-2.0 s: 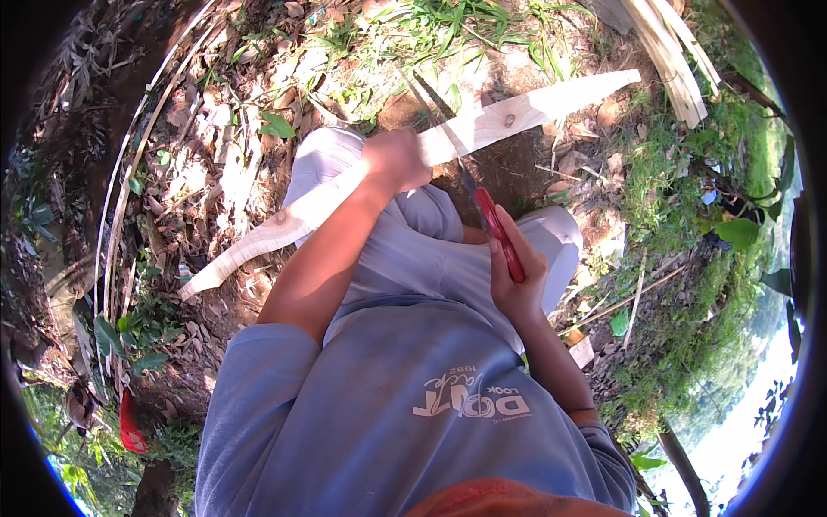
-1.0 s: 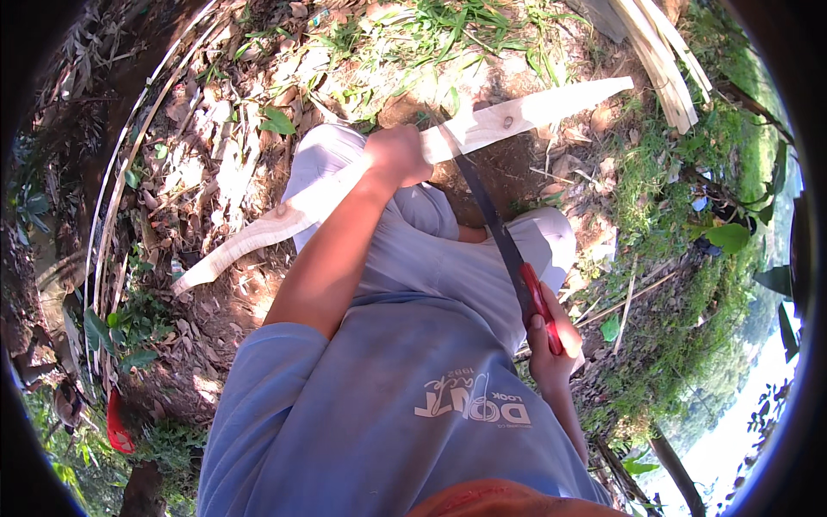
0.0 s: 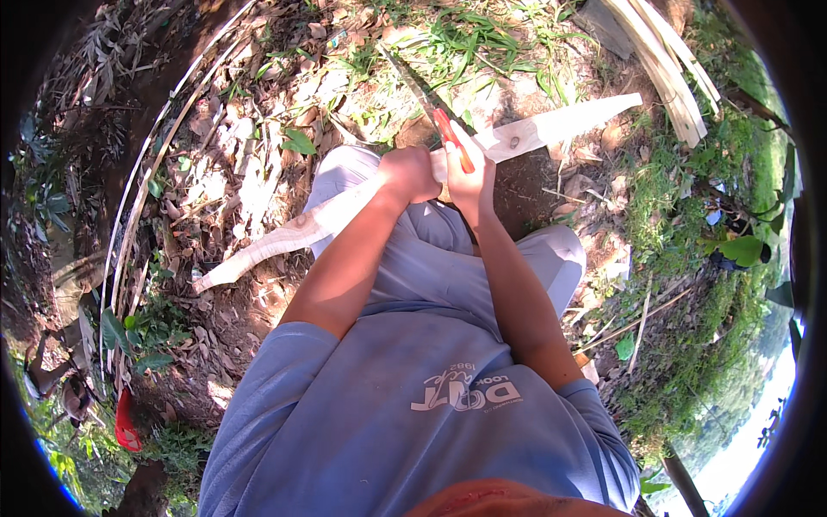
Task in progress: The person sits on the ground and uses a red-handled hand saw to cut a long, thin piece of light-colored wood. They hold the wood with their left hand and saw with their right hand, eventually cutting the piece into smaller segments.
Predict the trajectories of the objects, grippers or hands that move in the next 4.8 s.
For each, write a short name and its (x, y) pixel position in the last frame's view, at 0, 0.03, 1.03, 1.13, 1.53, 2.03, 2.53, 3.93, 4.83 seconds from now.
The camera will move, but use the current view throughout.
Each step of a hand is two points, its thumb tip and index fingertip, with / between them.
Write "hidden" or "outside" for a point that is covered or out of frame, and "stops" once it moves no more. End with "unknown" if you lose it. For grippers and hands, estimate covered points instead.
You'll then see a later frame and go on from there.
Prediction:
red-handled hand saw: (430, 109) (431, 108) (504, 244) (494, 219) (450, 136) (434, 104) (500, 233) (430, 105) (512, 254)
right hand: (450, 149)/(452, 132) (450, 149)/(452, 132) (539, 320)/(544, 290) (529, 291)/(534, 261) (468, 194)/(475, 165) (451, 150)/(455, 131) (533, 306)/(540, 281) (452, 146)/(456, 122) (541, 323)/(549, 297)

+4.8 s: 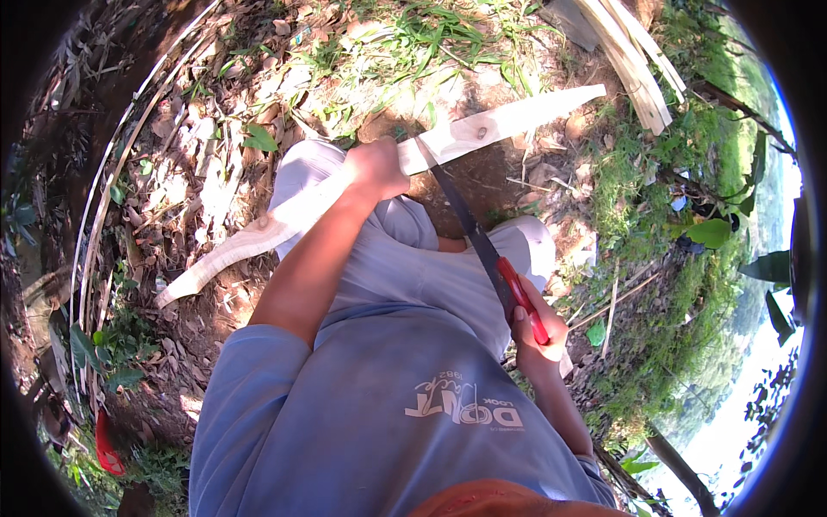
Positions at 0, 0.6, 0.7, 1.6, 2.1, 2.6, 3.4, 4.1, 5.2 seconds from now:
red-handled hand saw: (481, 240) (440, 170) (422, 139) (426, 140) (485, 238) (405, 122) (417, 122) (498, 241) (394, 99)
right hand: (515, 308)/(521, 282) (465, 221)/(471, 193) (446, 190)/(452, 165) (462, 196)/(466, 172) (528, 312)/(530, 281) (430, 159)/(433, 138) (443, 167)/(449, 145) (538, 314)/(544, 282) (411, 141)/(414, 123)

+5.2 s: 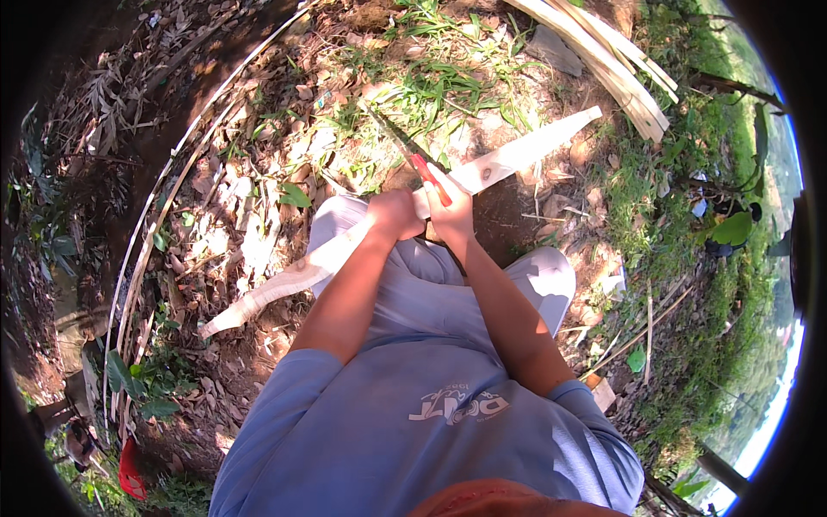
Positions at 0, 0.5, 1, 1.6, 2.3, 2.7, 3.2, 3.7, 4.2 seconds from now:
red-handled hand saw: (410, 150) (444, 190) (500, 272) (414, 149) (437, 173) (504, 266) (453, 210) (414, 154) (436, 175)
right hand: (428, 187)/(429, 170) (475, 232)/(476, 210) (539, 335)/(542, 305) (432, 182)/(433, 164) (469, 215)/(471, 196) (551, 338)/(555, 311) (491, 254)/(492, 232) (436, 186)/(437, 174) (471, 211)/(471, 192)

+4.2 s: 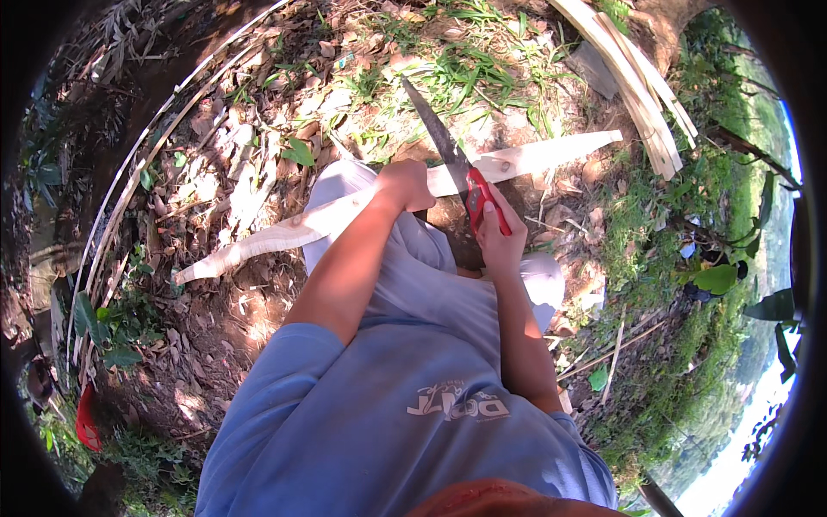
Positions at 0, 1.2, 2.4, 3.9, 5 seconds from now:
red-handled hand saw: (457, 162) (508, 298) (483, 251) (508, 286) (455, 154)
right hand: (486, 206)/(488, 187) (541, 371)/(551, 343) (499, 313)/(507, 284) (536, 356)/(541, 331) (475, 205)/(480, 183)

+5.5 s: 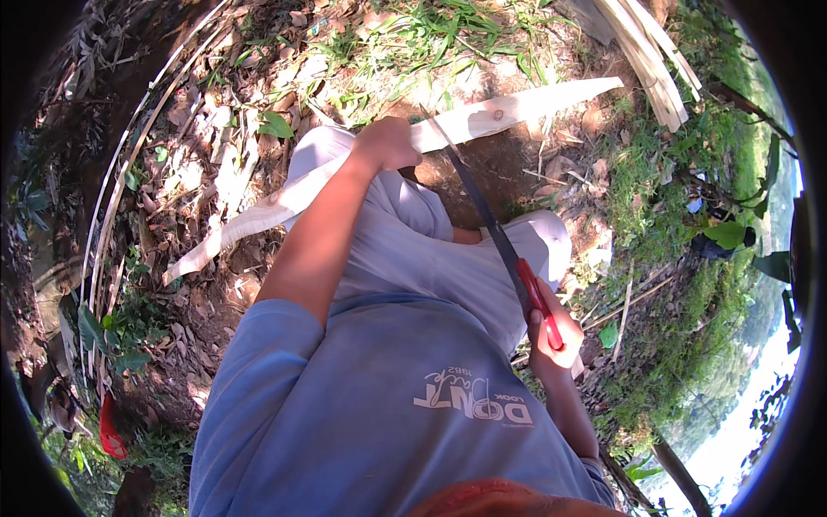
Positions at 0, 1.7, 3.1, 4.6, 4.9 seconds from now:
red-handled hand saw: (499, 235) (496, 213) (495, 214) (444, 140) (480, 207)
long tapered piece of light wood: (384, 146) (375, 129) stops
left hand: (409, 158)/(400, 146) (404, 136)/(394, 126) (405, 133)/(380, 114) (400, 132)/(385, 121) (404, 137)/(388, 136)
right hand: (535, 311)/(538, 282) (530, 290)/(536, 258) (529, 285)/(534, 254) (473, 201)/(478, 174) (513, 284)/(521, 247)

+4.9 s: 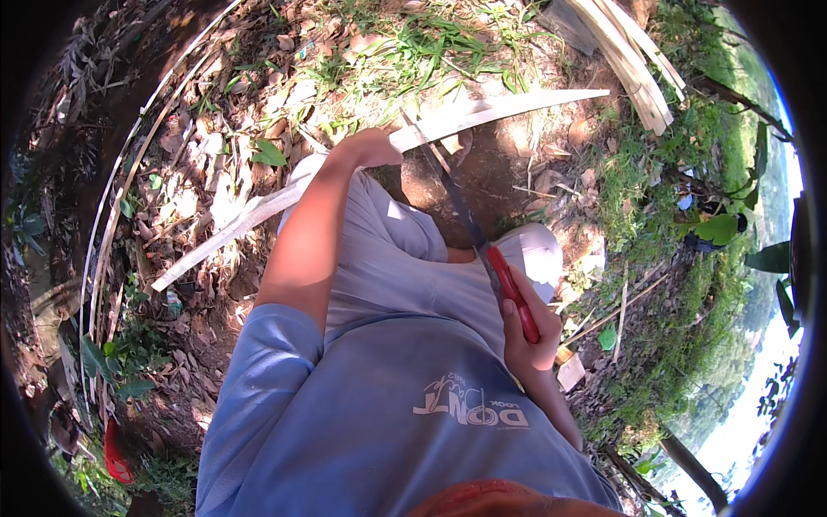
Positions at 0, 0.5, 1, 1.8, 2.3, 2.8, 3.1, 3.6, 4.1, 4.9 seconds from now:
red-handled hand saw: (474, 233) (486, 227) (440, 143) (439, 146) (440, 161) (490, 248) (462, 237) (480, 193) (439, 168) (424, 143)
long tapered piece of light wood: (370, 150) (380, 168) (372, 151) (374, 161) (371, 151) (374, 163) (372, 157) (369, 158) (373, 169) (366, 152)
right hand: (509, 305)/(515, 269) (523, 288)/(525, 252) (465, 179)/(466, 156) (456, 190)/(456, 165) (469, 225)/(474, 199) (521, 315)/(527, 282) (493, 297)/(501, 259) (505, 246)/(511, 217) (461, 216)/(466, 188) (449, 203)/(455, 176)

